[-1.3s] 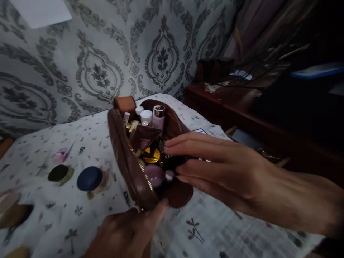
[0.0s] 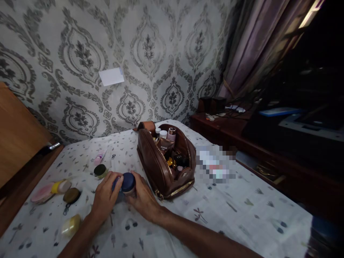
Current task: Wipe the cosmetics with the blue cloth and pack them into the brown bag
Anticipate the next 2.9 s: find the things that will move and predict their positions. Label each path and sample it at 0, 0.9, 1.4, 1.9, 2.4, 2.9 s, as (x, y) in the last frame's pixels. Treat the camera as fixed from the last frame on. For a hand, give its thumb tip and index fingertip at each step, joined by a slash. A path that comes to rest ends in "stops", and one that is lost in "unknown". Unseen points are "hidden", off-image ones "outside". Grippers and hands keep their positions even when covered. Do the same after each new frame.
blue cloth: (117, 187) (116, 193) (109, 198) (113, 203) (112, 206) (108, 204)
peach jar with navy lid: (128, 184) (126, 194) (120, 200) (123, 189) (123, 193) (127, 193)
left hand: (122, 178)/(123, 179) (119, 185)/(126, 181) (114, 179)/(118, 181) (112, 177)/(120, 175) (108, 179)/(120, 176) (119, 189)/(124, 176)
right hand: (126, 197)/(128, 171) (120, 206)/(118, 188) (115, 220)/(117, 188) (123, 194)/(128, 178) (122, 196)/(119, 188) (129, 180)/(125, 185)

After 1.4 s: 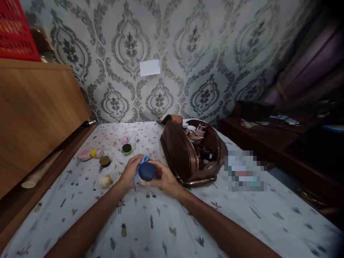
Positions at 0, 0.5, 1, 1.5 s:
blue cloth: (139, 168) (140, 174) (141, 175) (140, 172)
peach jar with navy lid: (147, 173) (149, 166) (150, 169) (153, 170)
left hand: (145, 155)/(147, 158) (143, 153)/(147, 155) (142, 154)/(148, 155) (151, 162)/(153, 155)
right hand: (144, 185)/(146, 163) (152, 168)/(155, 158) (153, 168)/(148, 163) (157, 160)/(152, 163)

